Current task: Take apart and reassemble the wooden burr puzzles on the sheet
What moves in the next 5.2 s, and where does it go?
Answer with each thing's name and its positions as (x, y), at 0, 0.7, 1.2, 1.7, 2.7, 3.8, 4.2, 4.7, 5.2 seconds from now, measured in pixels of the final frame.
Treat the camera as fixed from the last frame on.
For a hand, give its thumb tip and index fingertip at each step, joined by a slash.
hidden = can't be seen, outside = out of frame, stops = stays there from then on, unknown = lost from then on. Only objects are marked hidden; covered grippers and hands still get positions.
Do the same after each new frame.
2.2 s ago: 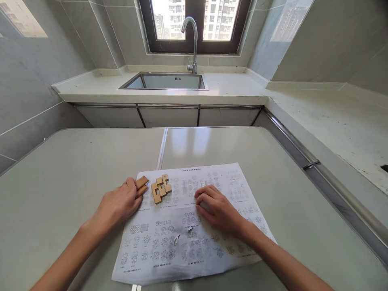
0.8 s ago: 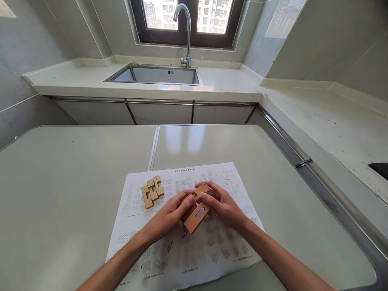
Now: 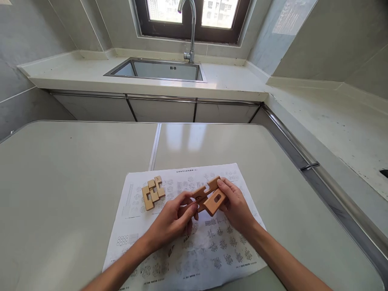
dark wooden slotted-slat burr puzzle: (208, 198) (207, 200) (201, 183) (205, 184) (206, 183) (203, 186) (202, 190) stops
left hand: (199, 204)/(200, 203) (199, 202)/(199, 213) (193, 194)/(196, 202) (194, 196)/(194, 208) (193, 195)/(196, 205) (194, 197)/(196, 208) (194, 197)/(194, 211) (194, 198)/(196, 209) (193, 198)/(197, 209)
right hand: (217, 181)/(218, 191) (215, 182)/(214, 193) (222, 176)/(220, 172) (215, 182)/(214, 182) (216, 188)/(217, 182) (212, 192)/(209, 176) (208, 198)/(204, 182) stops

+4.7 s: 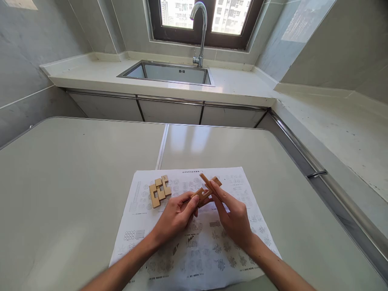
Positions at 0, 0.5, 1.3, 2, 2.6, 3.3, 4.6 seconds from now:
dark wooden slotted-slat burr puzzle: (209, 190) (209, 190) (208, 190) (212, 192) (217, 218) (222, 225) (222, 221)
left hand: (201, 197)/(202, 208) (200, 196)/(203, 208) (202, 197)/(204, 209) (199, 198)/(204, 209) (201, 208)/(200, 226) (206, 220)/(204, 235) (204, 220)/(210, 228)
right hand: (216, 198)/(212, 182) (216, 198)/(213, 182) (215, 198)/(212, 182) (210, 198)/(204, 197) (232, 178)/(226, 176) (218, 191)/(208, 195) (220, 194)/(212, 195)

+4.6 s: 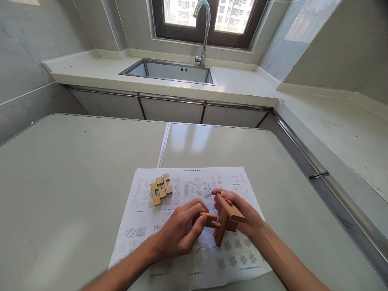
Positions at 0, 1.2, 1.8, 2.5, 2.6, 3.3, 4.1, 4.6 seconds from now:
dark wooden slotted-slat burr puzzle: (224, 219) (219, 216) (220, 207) (235, 170) (236, 170) (238, 170) (235, 167) (236, 167)
left hand: (206, 219)/(211, 226) (203, 211)/(201, 224) (204, 207)/(209, 216) (206, 207)/(210, 213) (207, 207)/(210, 215) (206, 208)/(210, 218) (206, 209)/(210, 220) (208, 213)/(211, 222)
right hand: (221, 193)/(213, 194) (214, 197)/(207, 203) (217, 194)/(213, 196) (241, 173)/(244, 176) (243, 173)/(245, 176) (246, 172)/(246, 174) (244, 174)/(244, 170) (223, 187)/(219, 189)

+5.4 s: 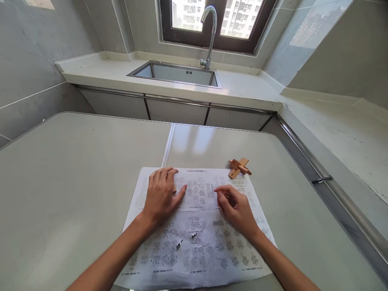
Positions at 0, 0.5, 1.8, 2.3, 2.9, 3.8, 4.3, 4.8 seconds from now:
light wooden notched-block burr puzzle: (171, 187) (173, 187) (193, 216) (195, 217) (199, 211) (201, 204) stops
left hand: (183, 184)/(179, 174) (181, 183)/(177, 175) (190, 190)/(191, 189) (187, 193)/(194, 196) (193, 234)/(197, 203) (205, 219)/(203, 187) stops
right hand: (218, 192)/(214, 195) (217, 193)/(213, 195) (216, 194)/(212, 196) (201, 241)/(198, 200) (207, 212)/(206, 189) (216, 194)/(208, 193) (214, 198)/(208, 201) (208, 207)/(207, 199)

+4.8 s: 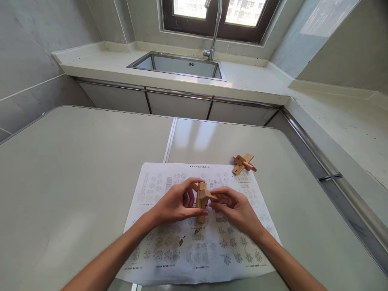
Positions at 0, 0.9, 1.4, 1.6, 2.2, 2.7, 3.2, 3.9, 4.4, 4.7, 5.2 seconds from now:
light wooden notched-block burr puzzle: (204, 200) (203, 198) (203, 198) (203, 198) (203, 199) (203, 199) (197, 188) (204, 192) (210, 206) (212, 211) (216, 217)
left hand: (208, 215)/(207, 185) (208, 222)/(207, 189) (207, 223)/(207, 190) (208, 223)/(208, 191) (207, 224)/(207, 191) (207, 223)/(207, 192) (205, 201)/(198, 175) (207, 208)/(201, 178) (212, 227)/(211, 191) (214, 235)/(217, 199) (217, 242)/(223, 205)
right hand: (211, 203)/(209, 195) (213, 203)/(211, 194) (212, 202)/(210, 194) (212, 203)/(210, 194) (213, 203)/(210, 195) (213, 202)/(210, 195) (203, 218)/(206, 194) (212, 217)/(209, 193) (220, 219)/(201, 209) (217, 223)/(199, 211) (226, 237)/(200, 219)

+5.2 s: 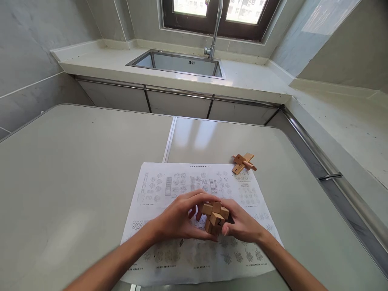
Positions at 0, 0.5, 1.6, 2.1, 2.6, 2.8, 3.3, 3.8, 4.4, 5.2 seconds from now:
light wooden notched-block burr puzzle: (215, 217) (208, 205) (215, 187) (227, 174) (232, 173) stops
left hand: (217, 241)/(222, 205) (214, 232)/(213, 194) (211, 209)/(205, 177) (206, 192)/(201, 179) (206, 192)/(202, 181) (205, 192)/(202, 182) (205, 192)/(205, 189) stops
right hand: (225, 237)/(199, 218) (217, 205)/(215, 214) (222, 186)/(221, 211) (229, 178)/(224, 186) (236, 174)/(230, 181) (232, 176)/(227, 184) (220, 188)/(219, 193) stops

